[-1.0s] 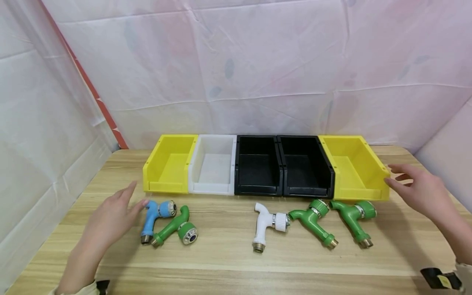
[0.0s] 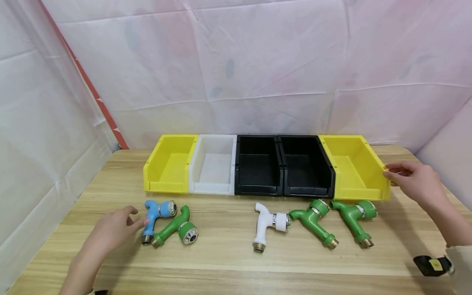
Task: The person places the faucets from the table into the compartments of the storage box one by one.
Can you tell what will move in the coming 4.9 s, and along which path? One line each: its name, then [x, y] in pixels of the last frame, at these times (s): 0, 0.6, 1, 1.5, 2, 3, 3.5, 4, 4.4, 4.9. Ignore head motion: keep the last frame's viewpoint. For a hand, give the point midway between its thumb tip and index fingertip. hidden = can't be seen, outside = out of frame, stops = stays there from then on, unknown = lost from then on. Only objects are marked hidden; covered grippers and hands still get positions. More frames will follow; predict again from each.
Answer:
blue faucet: [155, 213] [156, 213] [155, 212] [153, 212] [153, 212] [152, 213] [151, 209] [153, 200] [154, 190] [156, 183]
left hand: [146, 219] [149, 237] [147, 234] [143, 234] [145, 233] [140, 234] [139, 230] [145, 223] [147, 212] [151, 205]

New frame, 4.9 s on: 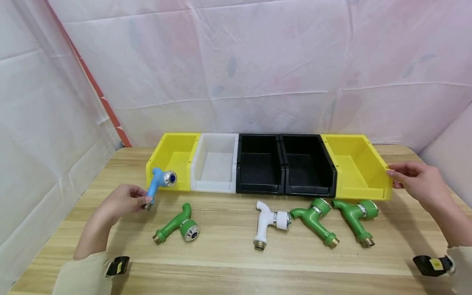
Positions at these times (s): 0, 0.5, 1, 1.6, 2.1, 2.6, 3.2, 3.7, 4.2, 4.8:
blue faucet: [158, 180] [164, 170] [167, 165] [171, 162] [174, 162] [177, 164] stops
left hand: [153, 202] [162, 191] [166, 185] [169, 181] [169, 176] [167, 174] [165, 176] [167, 183] [170, 196] [181, 207]

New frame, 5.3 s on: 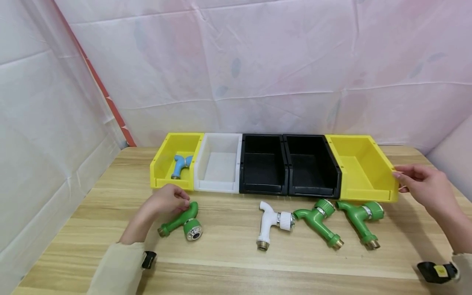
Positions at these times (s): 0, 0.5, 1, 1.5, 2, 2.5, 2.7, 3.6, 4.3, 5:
green faucet: [186, 220] [190, 218] [190, 218] [190, 218] [190, 218] [190, 218] [191, 218] [190, 218] [190, 217] [191, 207]
left hand: [194, 206] [199, 202] [180, 206] [175, 215] [176, 221] [177, 223] [177, 223] [177, 225] [175, 224] [177, 217]

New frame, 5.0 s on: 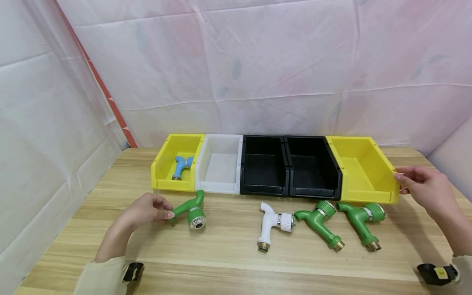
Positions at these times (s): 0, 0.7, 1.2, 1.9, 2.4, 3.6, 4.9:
green faucet: [192, 207] [196, 196] [201, 192] [207, 184] [211, 179] [220, 166] [219, 167]
left hand: [178, 218] [185, 209] [191, 205] [197, 198] [203, 193] [215, 180] [216, 171]

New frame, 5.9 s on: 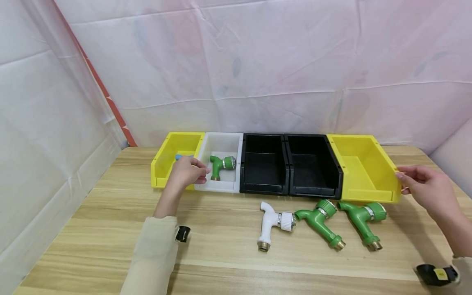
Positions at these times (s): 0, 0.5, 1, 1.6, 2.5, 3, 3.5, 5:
left hand: [213, 172] [206, 173] [193, 173] [171, 176] [156, 179] stops

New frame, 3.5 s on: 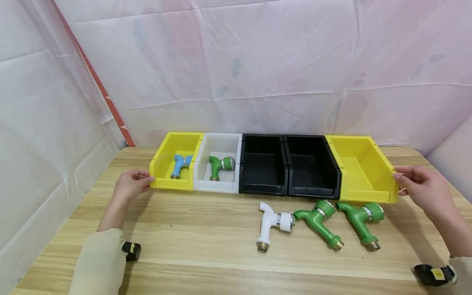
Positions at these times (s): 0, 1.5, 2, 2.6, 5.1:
right hand: [405, 175] [407, 180] [410, 190] [400, 204] [388, 216]

